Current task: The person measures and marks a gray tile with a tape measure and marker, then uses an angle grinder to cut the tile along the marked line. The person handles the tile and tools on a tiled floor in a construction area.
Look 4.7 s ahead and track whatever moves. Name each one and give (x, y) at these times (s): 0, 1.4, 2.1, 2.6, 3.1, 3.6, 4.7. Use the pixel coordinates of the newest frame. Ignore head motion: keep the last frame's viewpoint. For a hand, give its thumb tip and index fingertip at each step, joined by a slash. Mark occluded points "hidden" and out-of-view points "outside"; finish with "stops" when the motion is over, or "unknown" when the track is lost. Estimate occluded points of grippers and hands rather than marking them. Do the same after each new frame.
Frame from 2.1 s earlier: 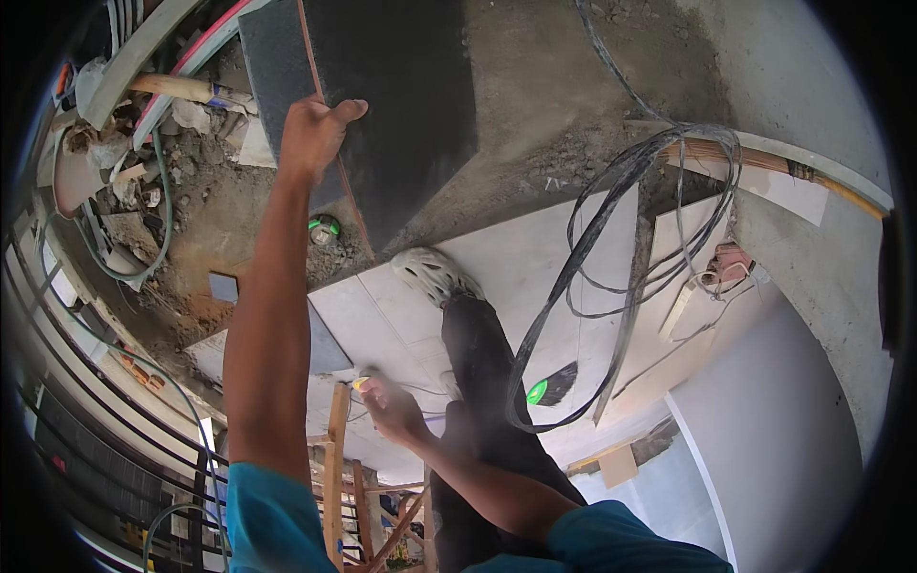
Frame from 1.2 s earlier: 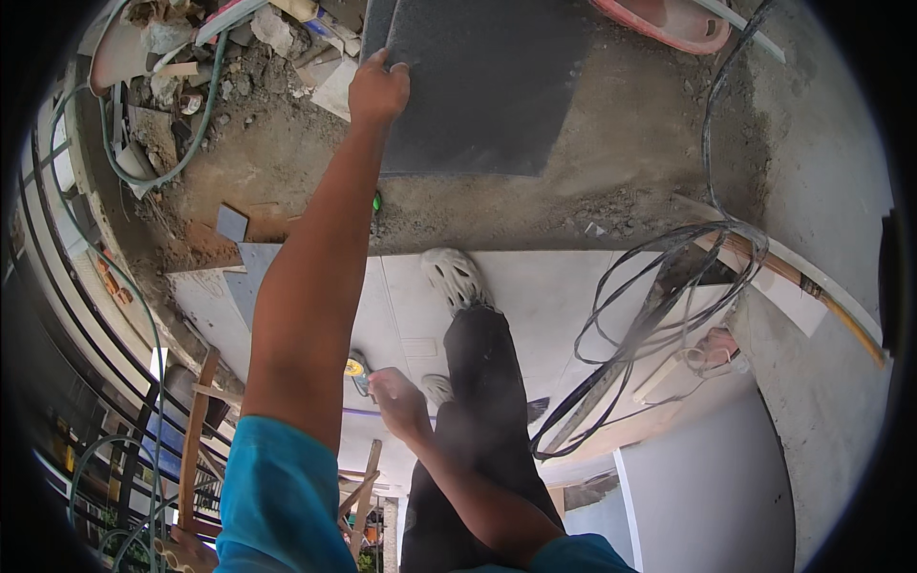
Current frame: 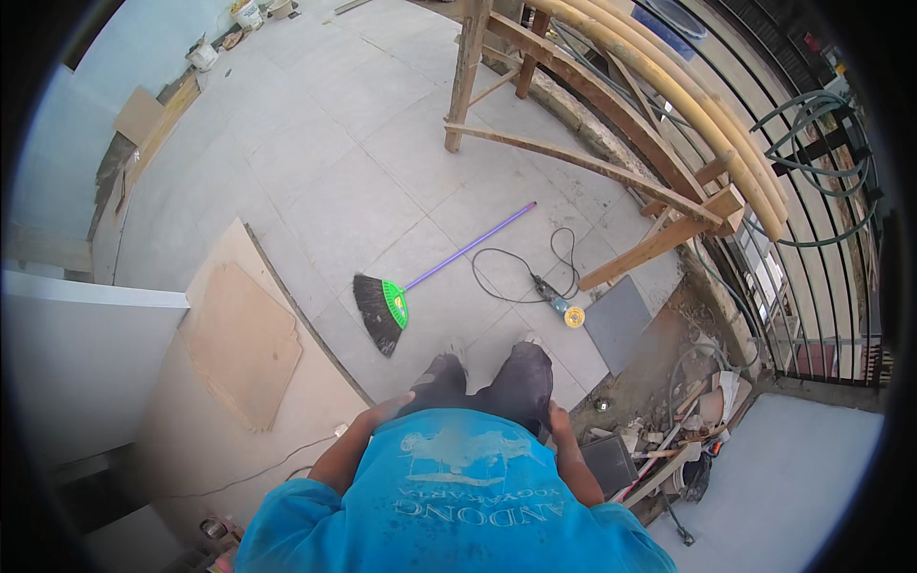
black marker with white ends: hidden hidden (295, 11) (295, 11) (295, 11) (295, 13) outside
left hand: (419, 389)/(424, 397) (248, 148)/(252, 153) (238, 79)/(241, 84) (225, 43)/(229, 48) (238, 20)/(237, 31) (236, 3)/(228, 10) outside/(245, 2)
right hand: (551, 401)/(547, 411) (391, 82)/(398, 85) outside (299, 6)/(303, 8) (297, 13)/(299, 15) (297, 22)/(300, 23) outside

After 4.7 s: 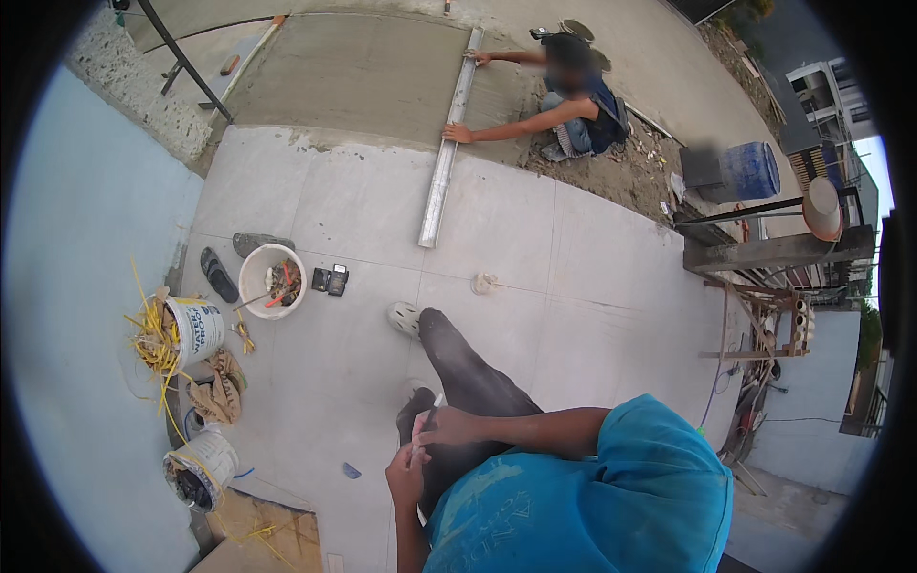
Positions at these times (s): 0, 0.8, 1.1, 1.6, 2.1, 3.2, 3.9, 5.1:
black marker with white ends: (426, 425) (659, 481) (689, 483) (736, 442) (761, 416) (785, 394) (790, 367) (796, 368)
left hand: (421, 450)/(421, 445) (619, 478)/(612, 470) (655, 476)/(649, 469) (706, 438)/(705, 432) (734, 417)/(726, 419) (764, 396)/(759, 395) (771, 373)/(767, 372) (776, 375)/(772, 372)
right hand: (417, 443)/(420, 439) (623, 470)/(618, 469) (660, 474)/(657, 470) (710, 434)/(706, 437) (735, 414)/(732, 416) (762, 395)/(759, 397) (766, 375)/(763, 375) (773, 371)/(771, 373)

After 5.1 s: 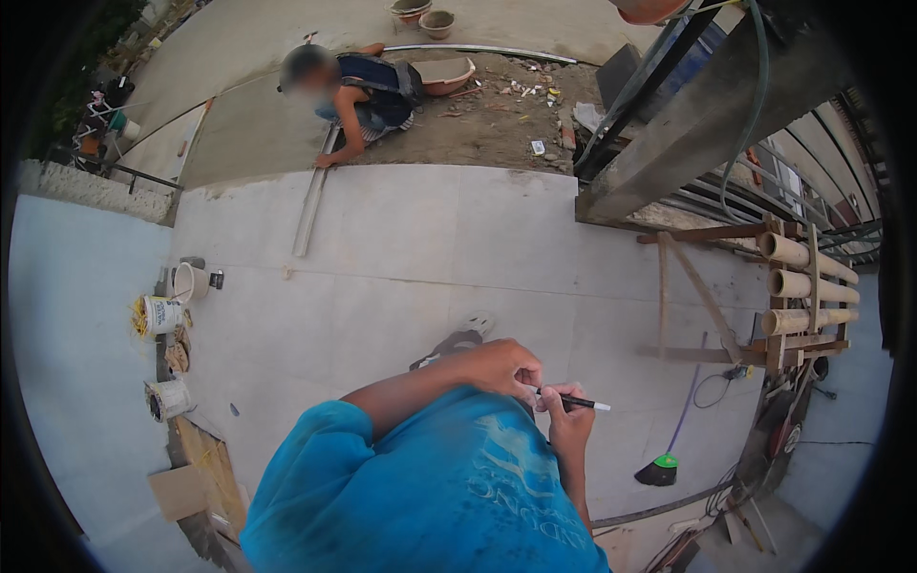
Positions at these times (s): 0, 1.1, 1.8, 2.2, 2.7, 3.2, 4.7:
black marker with white ends: (572, 400) (584, 385) (571, 384) (474, 343) (288, 298) (235, 309) (171, 207)
left hand: (531, 403)/(531, 390) (526, 326)/(535, 286) (530, 393)/(527, 390) (437, 366)/(438, 361) (285, 316)/(287, 310) (242, 315)/(244, 314) (175, 205)/(171, 212)
right hand: (547, 389)/(548, 393) (565, 375)/(570, 375) (546, 380)/(547, 381) (446, 353)/(450, 353) (277, 299)/(281, 294) (247, 212)/(251, 210) (253, 195)/(261, 194)

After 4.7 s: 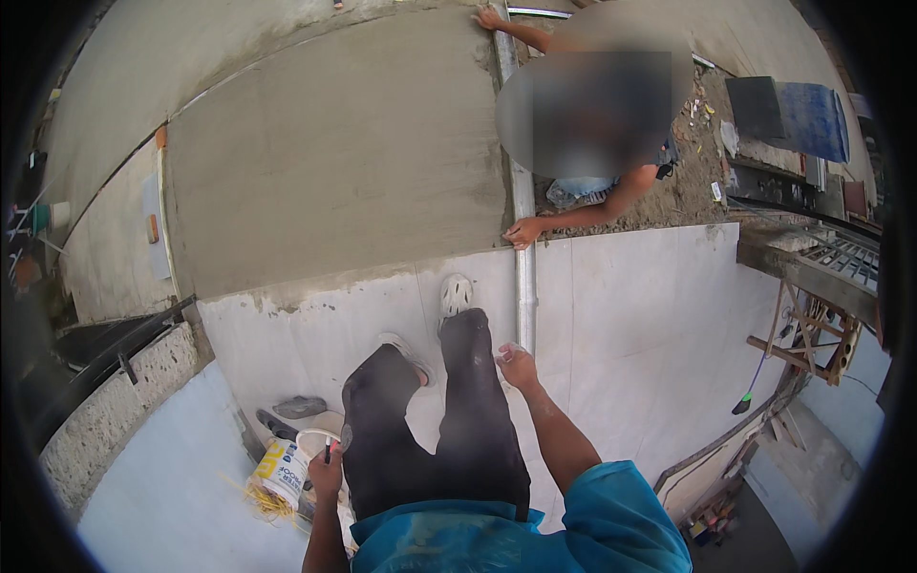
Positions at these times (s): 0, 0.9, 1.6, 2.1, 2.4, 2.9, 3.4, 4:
black marker with white ends: (328, 451) (302, 414) (311, 418) stops
left hand: (338, 447)/(335, 459) (306, 422)/(296, 425) (315, 425)/(305, 430) stops
right hand: (495, 359)/(502, 350) (413, 390)/(423, 377) (417, 394)/(426, 385) stops

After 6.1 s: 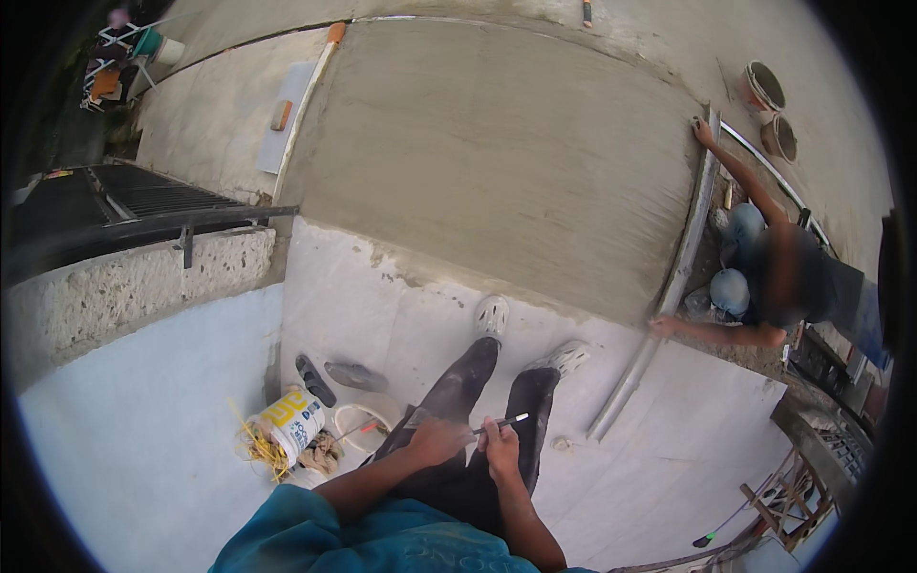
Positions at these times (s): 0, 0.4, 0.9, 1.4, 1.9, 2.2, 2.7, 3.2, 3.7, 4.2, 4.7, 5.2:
black marker with white ends: (500, 424) (500, 433) (535, 497) (564, 559) outside outside outside outside outside outside outside outside
left hand: (471, 439)/(465, 439) (470, 440)/(465, 434) (504, 498)/(500, 488) (542, 551)/(544, 542) (567, 555)/(570, 547) (568, 565)/(573, 556) outside outside outside outside/(676, 572) (700, 561)/(699, 558) (736, 568)/(736, 565)
right hand: (490, 417)/(485, 429) (488, 424)/(483, 435) (524, 487)/(519, 491) (564, 550)/(557, 550) (583, 560)/(577, 557) (585, 567)/(578, 565) outside outside outside outside outside outside

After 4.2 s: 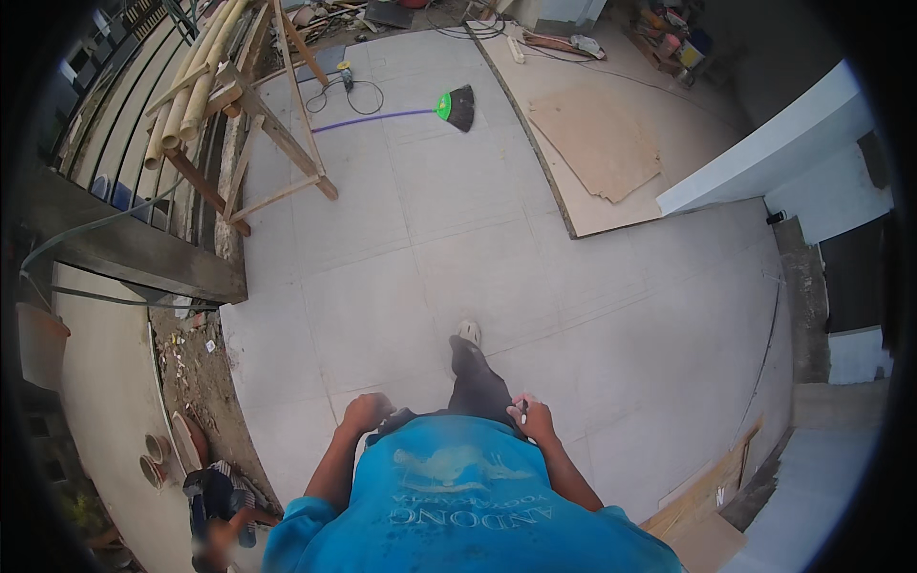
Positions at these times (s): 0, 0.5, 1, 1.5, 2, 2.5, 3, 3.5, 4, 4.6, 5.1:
black marker with white ends: (524, 411) (502, 270) (483, 104) (471, 46) (444, 11) outside outside (361, 8) (365, 34) (338, 46) (361, 41)
left hand: (392, 408)/(385, 411) (369, 303)/(369, 308) (382, 75)/(380, 79) (410, 41)/(401, 50) (400, 9)/(394, 14) outside/(371, 7) outside outside (346, 29)/(346, 32) (335, 20)/(333, 20) (340, 28)/(339, 31)
right hand: (506, 411)/(516, 403) (491, 273)/(508, 271) (472, 106)/(479, 103) (466, 49)/(468, 47) (442, 12)/(442, 11) outside outside (358, 10)/(358, 11) (366, 35)/(365, 35) (342, 48)/(340, 45) (365, 47)/(360, 42)

